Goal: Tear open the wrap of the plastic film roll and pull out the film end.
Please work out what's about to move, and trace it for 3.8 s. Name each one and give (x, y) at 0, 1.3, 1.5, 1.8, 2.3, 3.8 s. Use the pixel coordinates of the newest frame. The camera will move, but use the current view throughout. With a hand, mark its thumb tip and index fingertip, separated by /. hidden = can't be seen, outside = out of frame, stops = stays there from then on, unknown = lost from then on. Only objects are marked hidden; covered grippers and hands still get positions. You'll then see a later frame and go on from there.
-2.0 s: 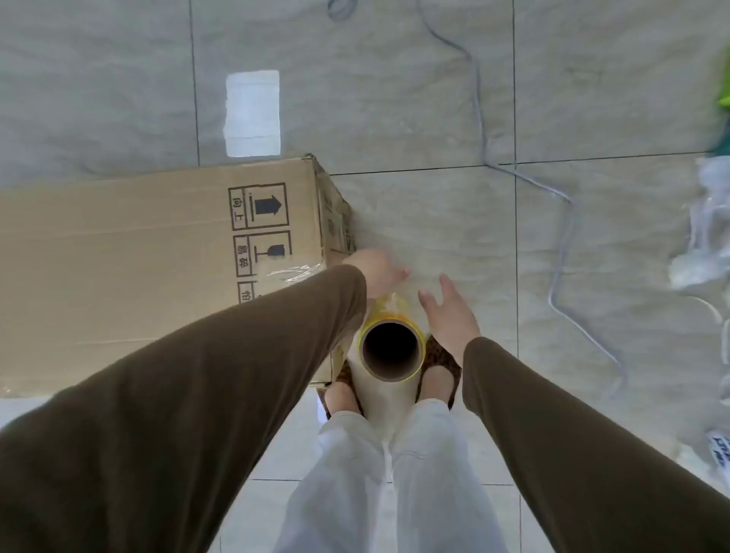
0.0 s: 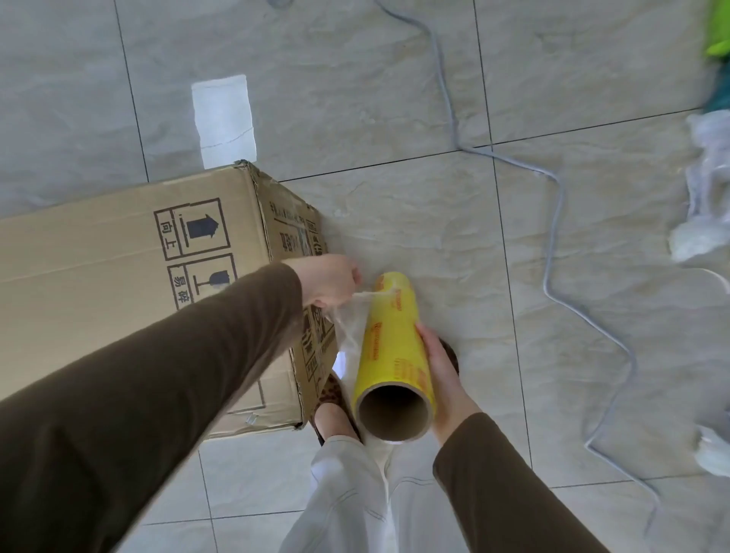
yellow plastic film roll: (394, 353) (385, 328) (385, 320) (374, 315) (391, 303) (383, 335)
left hand: (332, 288)/(352, 284) (379, 223)/(357, 242) (377, 281)/(367, 234) (364, 271)/(375, 258) (354, 243)/(364, 231) (338, 220)/(343, 227)
right hand: (410, 322)/(397, 342) (399, 300)/(387, 313) (401, 291)/(386, 305) (397, 284)/(379, 298) (398, 266)/(377, 291) (386, 309)/(392, 302)

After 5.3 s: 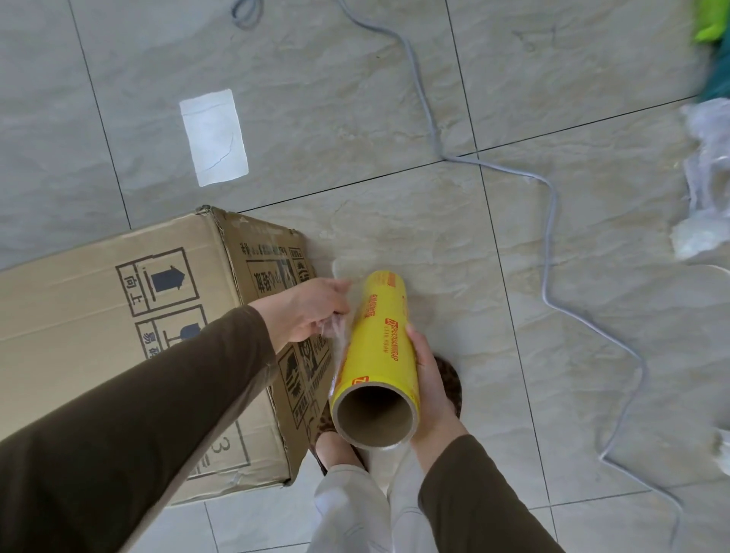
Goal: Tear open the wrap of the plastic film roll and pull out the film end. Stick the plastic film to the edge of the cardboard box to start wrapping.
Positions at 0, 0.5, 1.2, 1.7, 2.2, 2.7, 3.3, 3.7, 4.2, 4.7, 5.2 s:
yellow plastic film roll: (379, 358) (362, 358) (338, 357) (362, 360) (373, 390) (358, 381) (367, 410) (391, 407) (349, 395) (329, 369) (334, 367)

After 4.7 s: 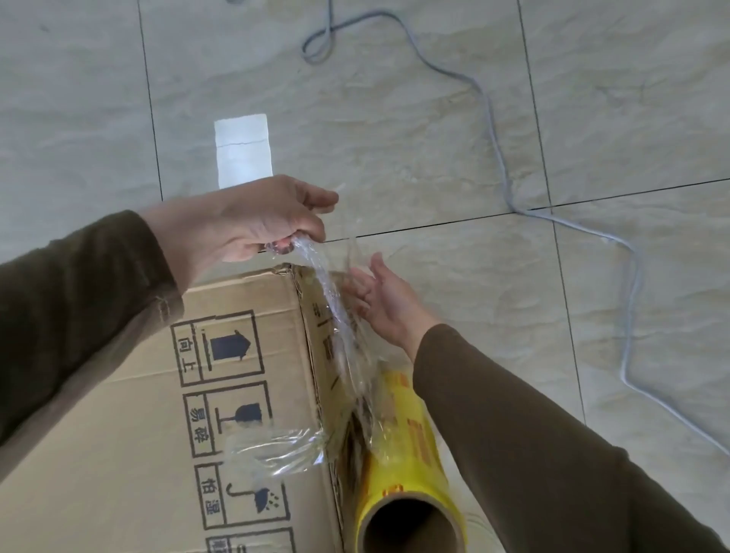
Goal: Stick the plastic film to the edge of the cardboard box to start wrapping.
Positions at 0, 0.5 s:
yellow plastic film roll: (404, 468) (396, 452)
left hand: (317, 237)/(334, 200) (308, 261)/(334, 229)

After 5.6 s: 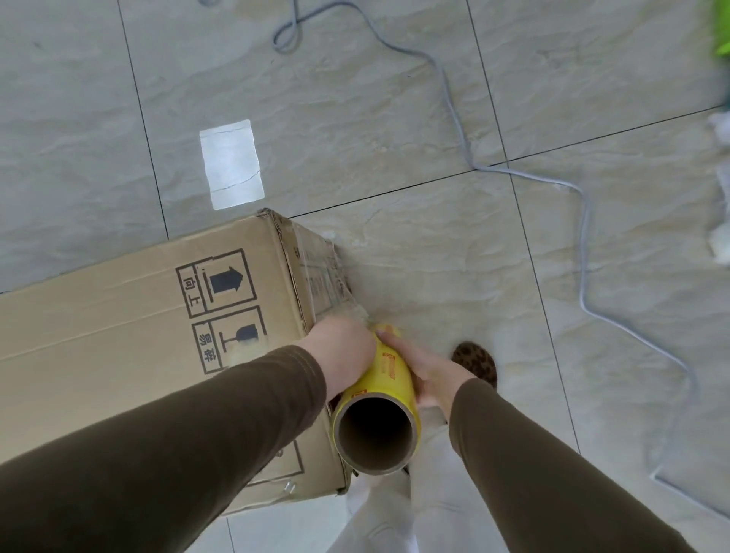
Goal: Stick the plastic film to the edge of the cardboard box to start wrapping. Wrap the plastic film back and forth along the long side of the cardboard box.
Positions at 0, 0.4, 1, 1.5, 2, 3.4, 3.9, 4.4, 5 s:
yellow plastic film roll: (379, 399) (386, 434) (396, 476) (375, 521) outside outside outside outside outside
left hand: (352, 346)/(349, 349) (407, 402)/(373, 416) outside/(428, 473) (374, 488)/(388, 489) outside outside/(212, 530) outside/(209, 543) outside outside
right hand: (368, 337)/(376, 362) (396, 373)/(383, 394) (428, 445)/(402, 477) (383, 476)/(364, 464) (354, 534)/(326, 509) outside outside/(171, 551) outside outside

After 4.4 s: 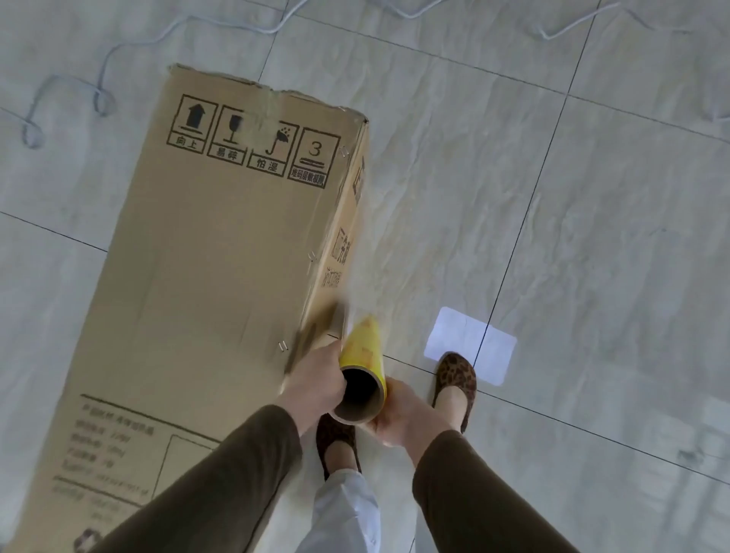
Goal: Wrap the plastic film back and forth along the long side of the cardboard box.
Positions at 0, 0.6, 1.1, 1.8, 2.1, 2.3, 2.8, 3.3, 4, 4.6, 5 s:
yellow plastic film roll: (362, 367) (334, 422) (311, 487) (289, 541) outside outside outside outside outside outside outside
left hand: (332, 367)/(349, 337) (329, 447)/(321, 418) (291, 476)/(302, 461) outside/(275, 507) outside/(279, 538) outside/(258, 549) outside outside outside outside outside
right hand: (364, 380)/(345, 384) (355, 396)/(328, 418) (326, 443)/(311, 474) outside (282, 546)/outside outside outside outside outside outside outside

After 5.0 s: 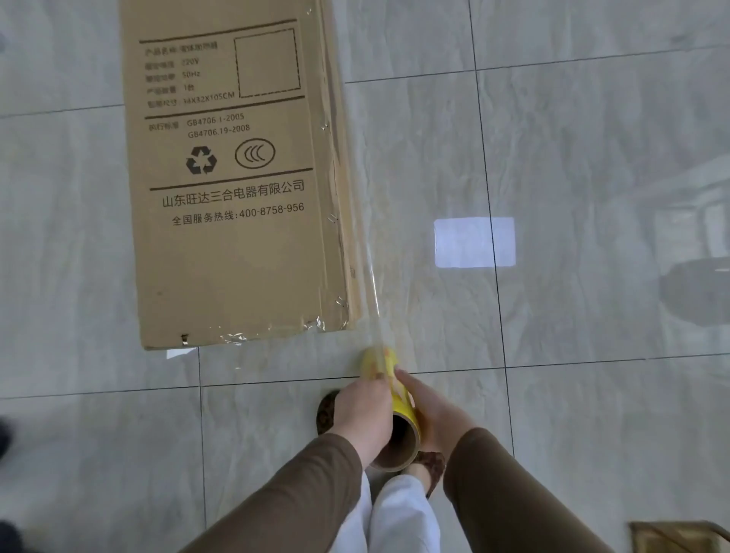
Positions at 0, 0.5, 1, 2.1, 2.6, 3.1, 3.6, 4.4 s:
yellow plastic film roll: (392, 408) (386, 432) (322, 454) (210, 448) (140, 411) (112, 378) (72, 349) (70, 275)
left hand: (373, 403)/(378, 381) (365, 458)/(361, 411) (298, 465)/(315, 417) (175, 448)/(218, 417) (95, 399)/(158, 377) (89, 362)/(142, 362) (38, 337)/(69, 341) (43, 249)/(61, 265)
right hand: (388, 371)/(383, 399) (395, 427)/(377, 449) (329, 433)/(311, 462) (232, 436)/(197, 442) (124, 424)/(115, 418) (136, 371)/(109, 361) (103, 346)/(65, 330) (93, 291)/(93, 267)

